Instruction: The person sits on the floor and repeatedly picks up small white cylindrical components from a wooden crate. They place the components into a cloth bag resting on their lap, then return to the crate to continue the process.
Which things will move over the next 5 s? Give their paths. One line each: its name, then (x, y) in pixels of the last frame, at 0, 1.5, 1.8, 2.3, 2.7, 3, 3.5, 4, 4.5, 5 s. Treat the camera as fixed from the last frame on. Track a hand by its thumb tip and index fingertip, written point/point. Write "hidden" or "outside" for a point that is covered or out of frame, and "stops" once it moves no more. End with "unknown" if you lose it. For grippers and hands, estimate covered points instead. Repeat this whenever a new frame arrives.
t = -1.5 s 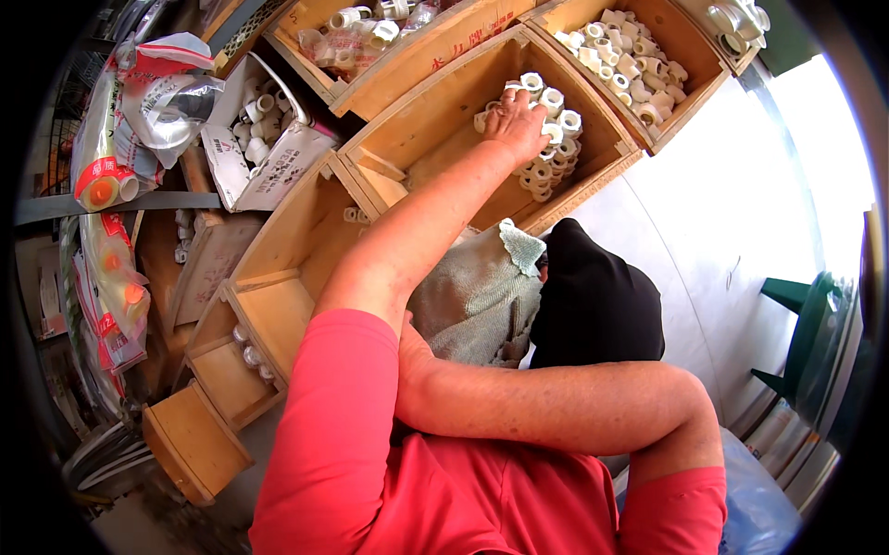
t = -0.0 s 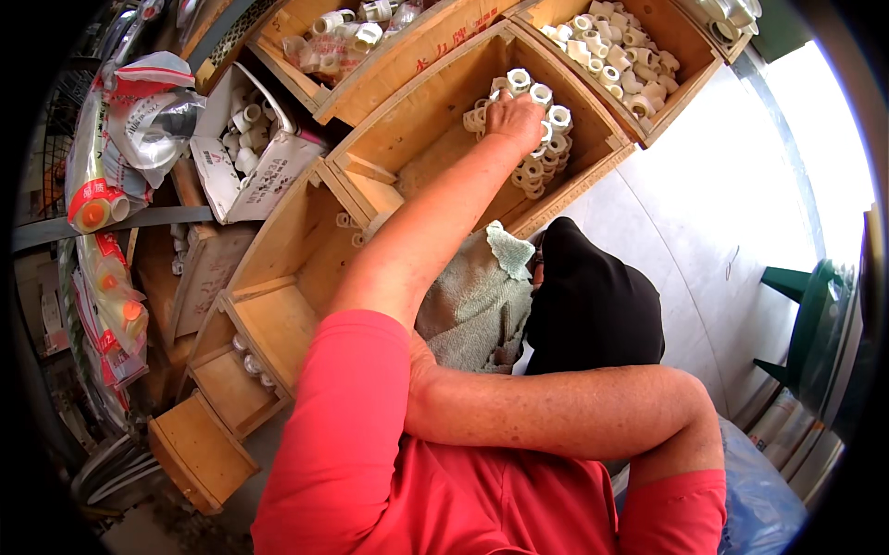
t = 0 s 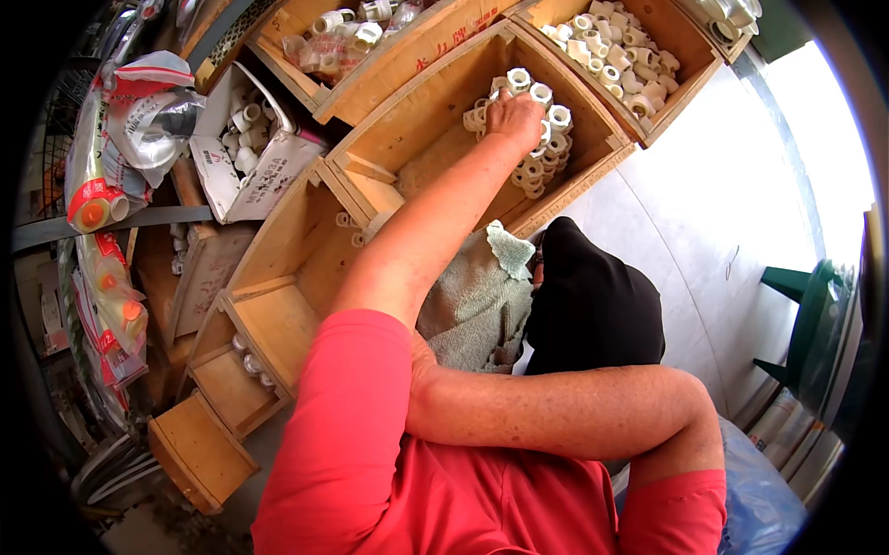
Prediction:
white plastic pipe fitting: hidden (350, 184) (353, 201) (371, 222) (371, 222) (371, 222) (370, 220) (374, 217) (354, 239) (374, 265)
white plastic pipe fitting: hidden (296, 247) (316, 245) (330, 249) (366, 293) (374, 301) (360, 306) stops
left hand: (541, 127)/(537, 121) (307, 233)/(311, 225) (331, 235)/(334, 231) (339, 247)/(342, 245) (368, 287)/(370, 280) (377, 288)/(382, 281) (370, 228)/(361, 219) (380, 224)/(367, 218) (360, 249)/(343, 245) (373, 274)/(363, 262)
right hand: (375, 313)/(355, 315) (407, 358)/(402, 348) (408, 354)/(405, 345) (407, 357)/(406, 348) (406, 352)/(403, 344) (408, 353)/(406, 345) (406, 357)/(407, 348) (405, 362)/(403, 352) (406, 354)/(404, 344) (406, 351)/(405, 343)

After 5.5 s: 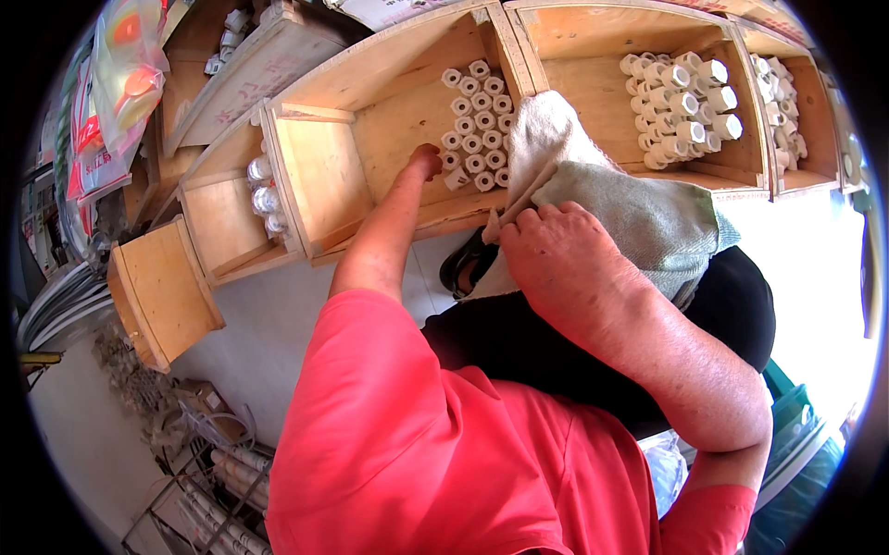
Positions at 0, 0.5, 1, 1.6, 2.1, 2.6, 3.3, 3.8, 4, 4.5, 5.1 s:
white plastic pipe fitting: (450, 160) (455, 162) (455, 162) (455, 162) (455, 164) (452, 140) (450, 149) (452, 150) (453, 150) hidden hidden
left hand: (438, 164)/(437, 154) (464, 196)/(456, 188) (468, 190)/(459, 185) (458, 184)/(451, 184) (444, 180)/(448, 172) (448, 166)/(446, 160) (448, 156)/(446, 140) (451, 160)/(444, 142) (445, 153)/(432, 135) (440, 121)/(444, 108) (667, 86)/(681, 83)
right hand: (534, 262)/(533, 253) (538, 261)/(534, 248) (532, 259)/(533, 250) (532, 256)/(533, 248) (530, 259)/(530, 249) (540, 258)/(536, 246) (531, 259)/(531, 249) (533, 258)/(533, 248) (531, 259)/(528, 246) (526, 260)/(526, 247) (511, 279)/(503, 249)

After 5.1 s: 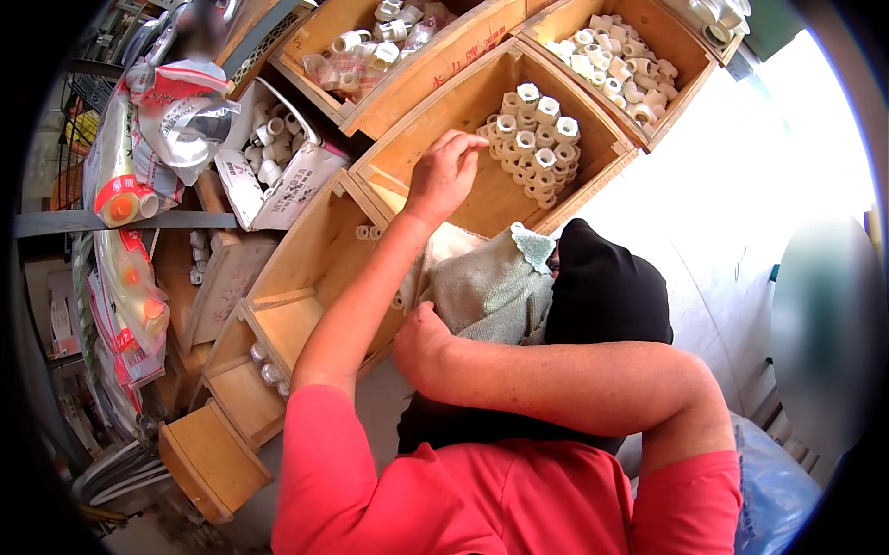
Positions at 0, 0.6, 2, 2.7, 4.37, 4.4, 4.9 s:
white plastic pipe fitting: hidden hidden (558, 126) (545, 110) (375, 293) (378, 293) (391, 296)
left hand: (474, 155)/(482, 143) (551, 130)/(558, 111) (558, 121)/(558, 117) (540, 103)/(540, 99) (368, 295)/(364, 295) (370, 296)/(366, 296) (384, 303)/(383, 299)

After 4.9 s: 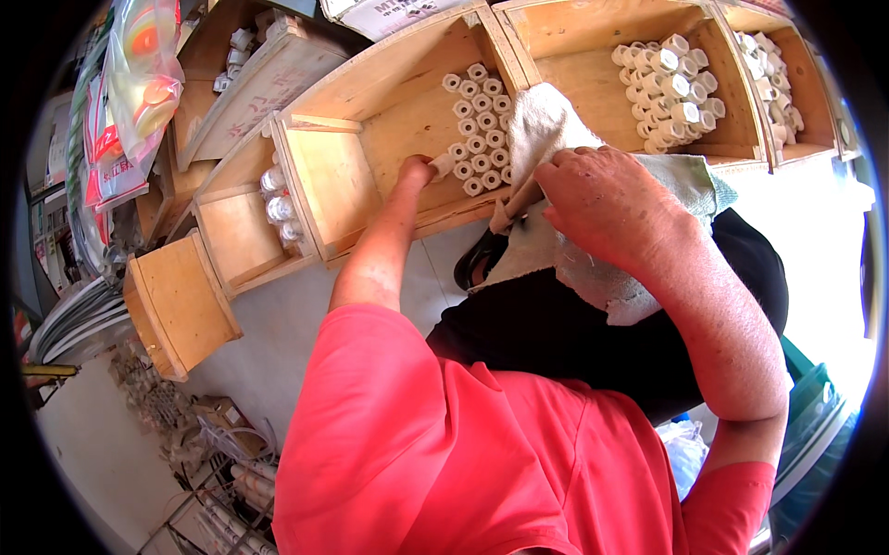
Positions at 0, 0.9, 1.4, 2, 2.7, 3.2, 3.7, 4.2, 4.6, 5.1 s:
white plastic pipe fitting: (442, 164) (434, 176) (431, 177) (441, 183) stops
left hand: (432, 168)/(431, 163) (421, 166)/(419, 154) (426, 166)/(422, 155) (425, 171)/(425, 162) (414, 169)/(412, 160) (418, 171)/(415, 162) (417, 168)/(414, 158) (410, 164)/(411, 156) (433, 143)/(439, 133) (435, 146)/(433, 132)
right hand: (561, 213)/(566, 193) (558, 213)/(562, 194) (556, 213)/(558, 196) (559, 214)/(561, 197) (556, 215)/(559, 196) (558, 214)/(561, 199) (554, 212)/(554, 207) stops

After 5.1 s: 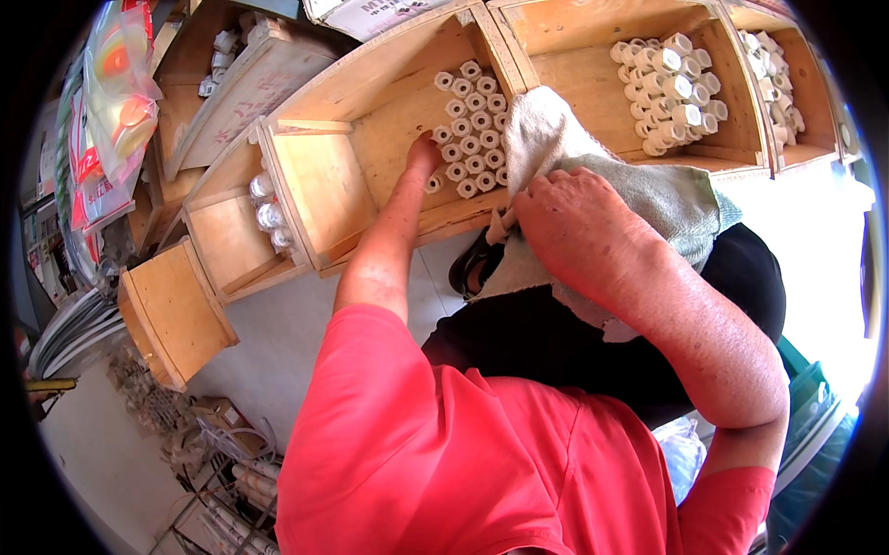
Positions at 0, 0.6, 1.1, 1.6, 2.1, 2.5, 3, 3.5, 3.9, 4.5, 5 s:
white plastic pipe fitting: (432, 183) (432, 183) (432, 183) (432, 183) (432, 183) (431, 184) (429, 173) (417, 112) (440, 97) stops
white plastic pipe fitting: (429, 159) (429, 159) (421, 139) (439, 116) stops
left hand: (430, 145)/(428, 129) (435, 169)/(422, 153) (423, 144)/(412, 141) (432, 125)/(428, 114) (429, 128)/(427, 119) (431, 180)/(427, 170) (418, 171)/(422, 166) (410, 120)/(417, 116) (431, 112)/(430, 105) (422, 112)/(419, 102) (409, 108)/(412, 92)
right hand: (551, 228)/(548, 221) (554, 232)/(549, 220) (553, 243)/(547, 226) (542, 251)/(541, 237) (542, 250)/(540, 237) (536, 251)/(535, 234) (537, 253)/(535, 236) (539, 252)/(538, 237) (544, 250)/(543, 239) (532, 261)/(528, 243) (533, 260)/(530, 241)

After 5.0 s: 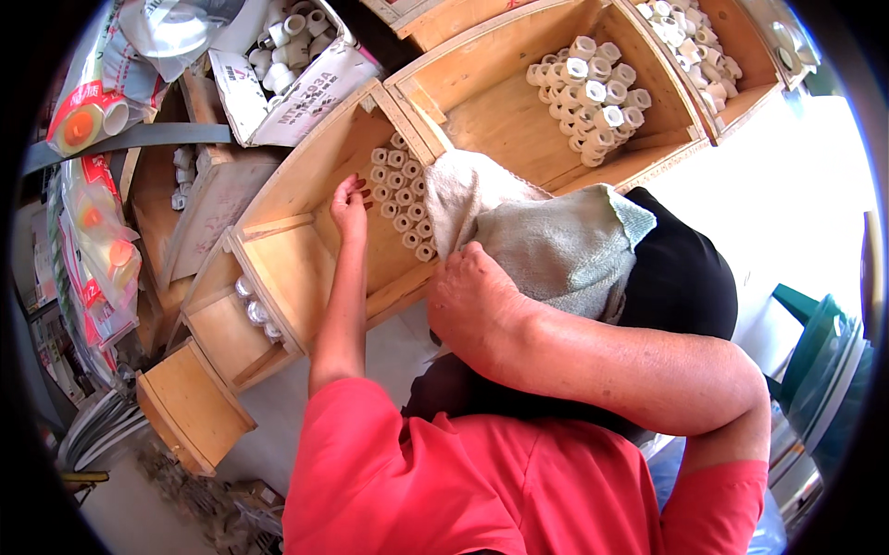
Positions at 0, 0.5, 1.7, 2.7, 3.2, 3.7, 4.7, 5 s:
white plastic pipe fitting: (592, 92) (592, 92) hidden hidden (597, 93) (594, 94) (587, 96) (477, 116)
left hand: (355, 190)/(355, 174) (492, 100)/(504, 89) (608, 114)/(603, 91) (601, 105)/(596, 83) (600, 107)/(593, 86) (597, 106)/(587, 97) (569, 91)/(555, 88) (454, 116)/(455, 113)
right hand: (468, 318)/(465, 301) (468, 335)/(464, 309) (482, 355)/(463, 300) (490, 352)/(471, 302) (487, 353)/(471, 302) (489, 357)/(470, 304) (487, 340)/(482, 308) (479, 312)/(478, 298)

